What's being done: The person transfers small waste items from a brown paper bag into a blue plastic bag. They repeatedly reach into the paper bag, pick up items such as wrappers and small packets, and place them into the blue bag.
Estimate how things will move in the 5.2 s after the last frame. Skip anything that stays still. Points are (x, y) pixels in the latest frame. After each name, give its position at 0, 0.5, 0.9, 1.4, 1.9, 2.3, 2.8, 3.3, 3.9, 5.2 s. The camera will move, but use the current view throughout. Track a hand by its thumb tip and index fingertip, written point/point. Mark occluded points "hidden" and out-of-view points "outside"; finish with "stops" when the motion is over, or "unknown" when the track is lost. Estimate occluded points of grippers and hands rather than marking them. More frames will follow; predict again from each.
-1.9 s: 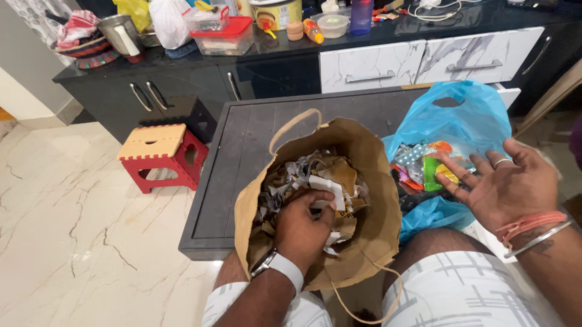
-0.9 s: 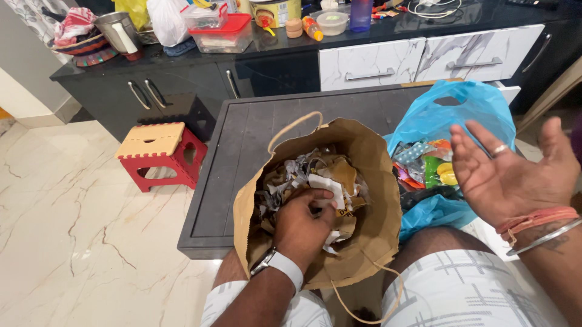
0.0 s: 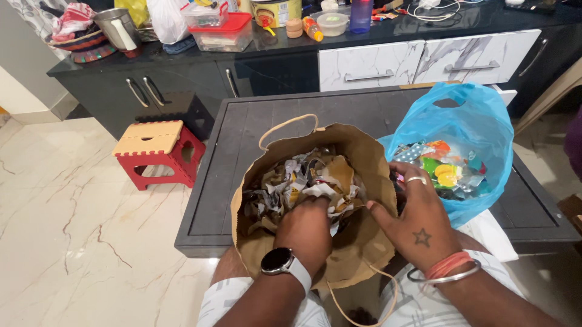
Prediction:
small orange and green wrapper: hidden (322, 209) (319, 198) (347, 212) (393, 195) (407, 179) (458, 162) hidden hidden hidden
left hand: (319, 221)/(327, 209) (314, 202)/(311, 192) (310, 191)/(312, 183) (340, 203)/(347, 197) (323, 191)/(340, 199) (327, 196)/(333, 192) (317, 198)/(318, 183) (308, 195)/(288, 167) (317, 220)/(309, 187) (317, 208)/(319, 201)
right hand: (370, 203)/(392, 164) (370, 199)/(393, 162) (364, 206)/(387, 152) (345, 229)/(343, 196) (368, 197)/(365, 187) (412, 152)/(387, 174) (514, 131)/(462, 159) (534, 123)/(471, 157) (510, 113)/(423, 134) (473, 125)/(393, 147)

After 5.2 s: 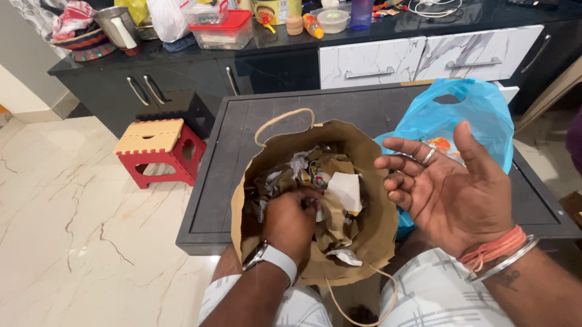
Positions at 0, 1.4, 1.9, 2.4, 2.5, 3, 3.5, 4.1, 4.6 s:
small silvery white wrapper: hidden (428, 141) (438, 149) hidden hidden hidden hidden hidden hidden
left hand: (315, 208)/(318, 200) (328, 199)/(327, 186) (331, 204)/(328, 187) (333, 204)/(328, 187) (333, 206)/(328, 189) (335, 207)/(337, 205) (337, 209)/(339, 209) (342, 227)/(346, 204) (344, 224)/(336, 197)
right hand: (469, 123)/(390, 146) (440, 144)/(453, 141) (442, 175)/(455, 140) (397, 175)/(463, 93) (384, 188)/(442, 99) (363, 208)/(370, 194) (375, 197)/(380, 189) (387, 187)/(433, 138) (366, 208)/(404, 144)

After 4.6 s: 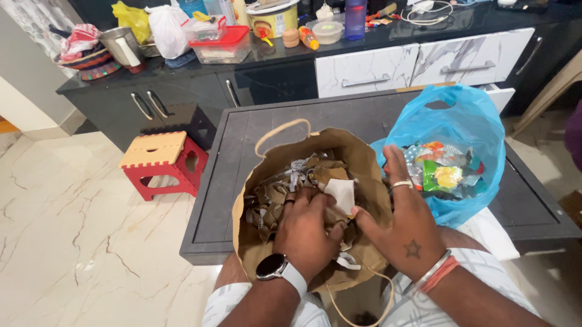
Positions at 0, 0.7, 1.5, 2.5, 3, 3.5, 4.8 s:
left hand: (338, 227)/(331, 201) (335, 230)/(329, 199) (332, 225)/(324, 204) (329, 225)/(328, 215) (329, 225)/(330, 218) (339, 226)/(323, 194) (341, 241)/(309, 185)
right hand: (359, 211)/(393, 148) (479, 122)/(420, 137) (359, 210)/(366, 165) (369, 197)/(380, 172) (370, 197)/(380, 172) stops

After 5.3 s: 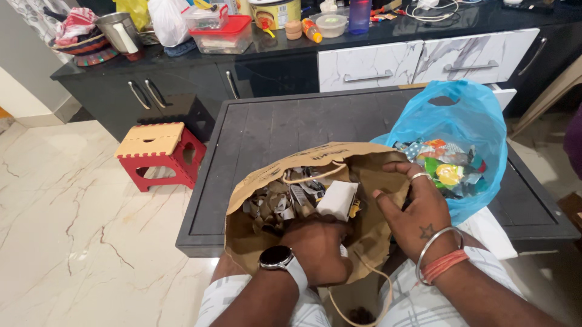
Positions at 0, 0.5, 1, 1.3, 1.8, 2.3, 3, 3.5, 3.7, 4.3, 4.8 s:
crumpled printed paper scrap: (344, 251) (344, 237) (323, 189) (314, 173) (358, 193) (373, 182) (363, 174) (342, 222) stops
left hand: (342, 264)/(348, 234) (337, 246)/(344, 223) (322, 192)/(322, 189) (313, 180)/(318, 190) (342, 197)/(347, 220) (320, 183)/(333, 195) (322, 190)/(317, 180) (324, 194)/(316, 181) (326, 195)/(318, 183) (309, 227)/(300, 202) (309, 189)/(307, 178)
right hand: (377, 193)/(389, 168) (378, 193)/(389, 168) (372, 200)/(376, 174) (368, 201)/(373, 174) (350, 213)/(365, 188) (374, 185)/(382, 178) (373, 185)/(376, 168) (355, 207)/(376, 165) (357, 207)/(377, 166) (363, 201)/(376, 177) (365, 200)/(375, 178)

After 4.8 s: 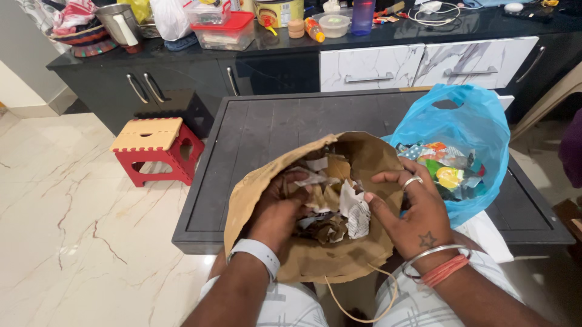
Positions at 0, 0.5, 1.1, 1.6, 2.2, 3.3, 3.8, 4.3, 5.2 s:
brown paper bag: (313, 208) (311, 209) (306, 200) (304, 197) (309, 201) (305, 199) (305, 196) (305, 207) (309, 206)
left hand: (311, 187)/(309, 177) (286, 183)/(286, 180) (347, 250)/(302, 167) (308, 211)/(302, 193) (291, 181)/(303, 187) (339, 223)/(343, 199) (331, 219)/(323, 194) (339, 241)/(330, 222) (330, 207)/(340, 197)
right hand: (368, 199)/(378, 178) (378, 194)/(388, 165) (375, 200)/(382, 157) (367, 207)/(384, 149) (373, 200)/(395, 143) (376, 198)/(397, 150) (377, 197)/(394, 155) (376, 201)/(388, 158) (351, 223)/(351, 199)

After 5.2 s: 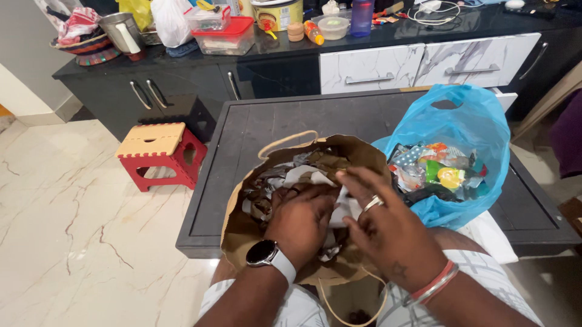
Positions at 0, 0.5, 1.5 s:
thin pale wrapper strip: hidden (346, 220) (431, 169)
left hand: (328, 210)/(337, 199) (336, 212)/(338, 207) (323, 205)/(324, 200)
right hand: (348, 226)/(348, 201) (348, 211)/(348, 200) (464, 151)/(479, 134)

